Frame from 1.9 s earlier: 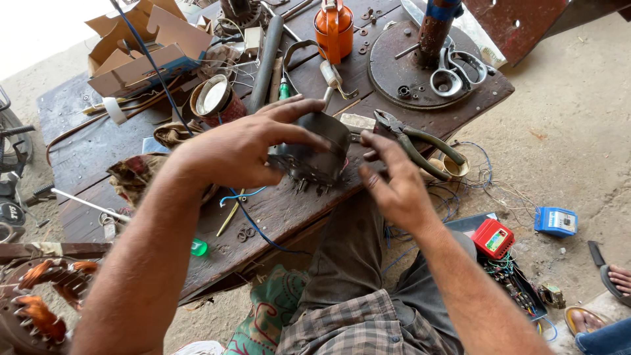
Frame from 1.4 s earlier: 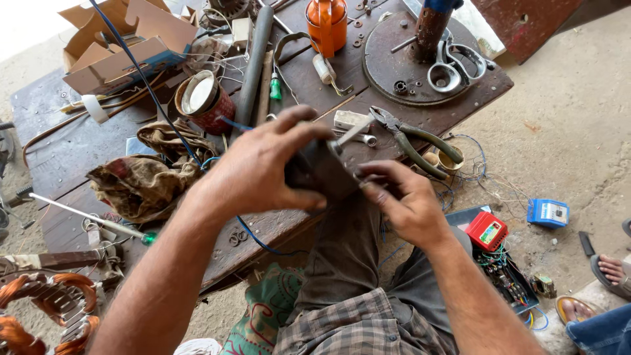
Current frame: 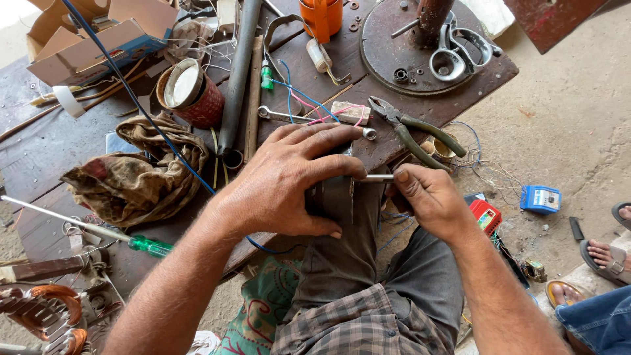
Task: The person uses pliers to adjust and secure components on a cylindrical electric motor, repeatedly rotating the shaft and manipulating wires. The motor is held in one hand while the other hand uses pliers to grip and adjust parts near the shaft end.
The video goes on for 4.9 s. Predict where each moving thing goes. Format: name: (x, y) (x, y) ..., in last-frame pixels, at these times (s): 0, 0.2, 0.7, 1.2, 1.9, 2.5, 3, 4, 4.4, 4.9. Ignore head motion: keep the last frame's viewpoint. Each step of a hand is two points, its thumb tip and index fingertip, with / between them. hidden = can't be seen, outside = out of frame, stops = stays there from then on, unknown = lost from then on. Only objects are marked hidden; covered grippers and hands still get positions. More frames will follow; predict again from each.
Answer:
grey cylindrical electric motor with wires: (327, 182) (325, 182) (326, 185) (329, 183) (328, 215) (455, 180) (388, 158) (315, 181) (325, 171) (315, 196)
left hand: (330, 237)/(360, 171) (329, 234)/(357, 172) (330, 238)/(358, 176) (344, 237)/(366, 160) (330, 235)/(309, 178) (260, 233)/(262, 203) (365, 314)/(369, 247) (298, 252)/(300, 241) (208, 192)/(209, 166) unknown
right hand: (397, 171)/(392, 191) (390, 182)/(388, 183) (387, 177)/(388, 186) (394, 184)/(400, 159) (318, 244)/(372, 185) (549, 186)/(505, 149) (449, 140)/(411, 121) (364, 164)/(349, 132) (337, 176)/(349, 121) (296, 239)/(324, 206)

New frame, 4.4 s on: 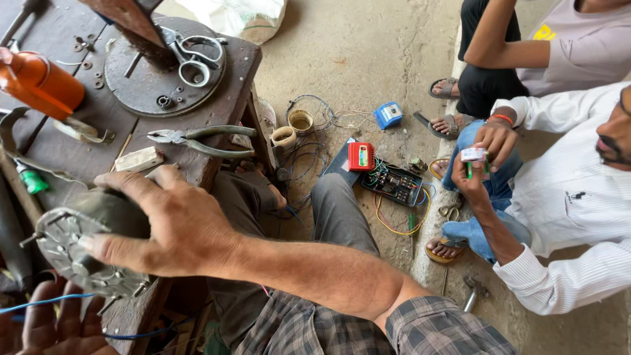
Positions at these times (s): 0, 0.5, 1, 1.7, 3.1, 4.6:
grey cylindrical electric motor with wires: (99, 242) (108, 268) (128, 274) (136, 277) (135, 271) (120, 270)
right hand: (93, 243)/(107, 182) (119, 316)/(122, 270) (186, 246)/(191, 222) (227, 220)/(239, 256) (212, 244)/(234, 246) (230, 283)/(261, 249)

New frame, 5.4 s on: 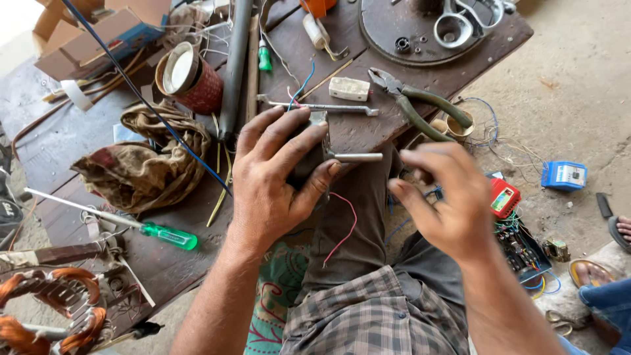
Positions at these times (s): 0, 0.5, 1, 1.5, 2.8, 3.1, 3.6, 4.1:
grey cylindrical electric motor with wires: (298, 156) (303, 150) (299, 150) (310, 147) (290, 160) (287, 157) (286, 157) (293, 159)
pliers with olive-green handles: (412, 100) (412, 100) (412, 100) (412, 100) (403, 200) (404, 202) (439, 202) (428, 108)
left hand: (336, 164)/(321, 126) (333, 162)/(320, 126) (334, 163)/(319, 124) (327, 169)/(334, 131) (339, 190)/(349, 171) (337, 190)/(347, 170) (322, 201)/(346, 183) (357, 195)/(361, 190)
right hand: (394, 184)/(410, 158) (379, 146)/(382, 171) (369, 153)/(361, 175) (355, 184)/(358, 177) (422, 226)/(424, 181) (425, 227)/(428, 177) (434, 224)/(451, 191) (428, 140)/(452, 101)

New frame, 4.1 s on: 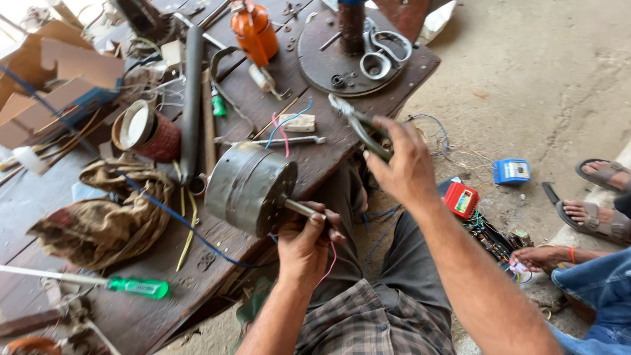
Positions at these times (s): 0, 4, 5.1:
pliers with olive-green handles: (360, 125) (343, 115) (343, 115)
left hand: (317, 212)/(320, 207) (282, 222)/(231, 178) (289, 227)/(234, 180)
right hand: (367, 152)/(378, 116) (302, 202)/(310, 201) (316, 189)/(323, 197)

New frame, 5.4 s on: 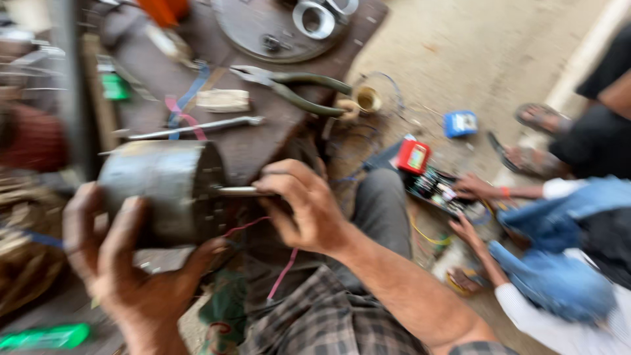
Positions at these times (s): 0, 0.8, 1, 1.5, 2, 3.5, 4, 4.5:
grey cylindrical electric motor with wires: (163, 193) (159, 197) (161, 193) (154, 198) (167, 230) (178, 218) (182, 212) (200, 195)
pliers with olive-green handles: (286, 86) (286, 86) (286, 86) (286, 86) (286, 86) (294, 110) (342, 180) (313, 191)
left hand: (225, 243)/(142, 208) (228, 244)/(138, 209) (230, 239)/(141, 204) (196, 206)/(128, 177) (215, 269)/(136, 252) (206, 258)/(153, 178) (214, 249)/(163, 176) (246, 224)/(184, 163)
right hand: (266, 204)/(264, 185) (280, 161)/(277, 218) (286, 177)/(273, 201) (281, 214)/(291, 215) (279, 203)/(284, 180) (301, 128)/(317, 119) (341, 222)/(335, 200) (335, 220)/(328, 194)

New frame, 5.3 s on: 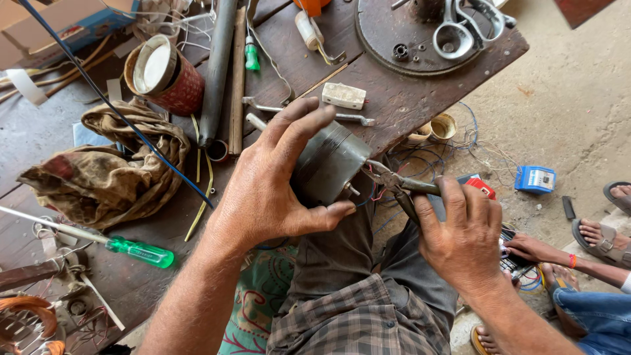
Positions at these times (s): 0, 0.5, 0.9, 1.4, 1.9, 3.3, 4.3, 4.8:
grey cylindrical electric motor with wires: (327, 164) (328, 155) (332, 156) (330, 153) (320, 154) (327, 152) (340, 146) (344, 152)
pliers with olive-green handles: (406, 189) (405, 194) (427, 212) (419, 201) (406, 197) (392, 231) (401, 239) (395, 216)
left hand: (346, 210)/(326, 110) (342, 205)/(301, 73) (352, 194)/(301, 63) (357, 195)/(299, 63) (354, 190)/(279, 57) (365, 176)/(302, 71) (368, 171)/(313, 53) (370, 183)/(316, 65)
right hand: (429, 213)/(419, 194) (421, 239)/(418, 200) (424, 250)/(436, 212) (436, 214)/(452, 186) (452, 208)/(432, 190) (414, 241)/(434, 215) (405, 286)/(411, 243) (397, 251)/(404, 219)

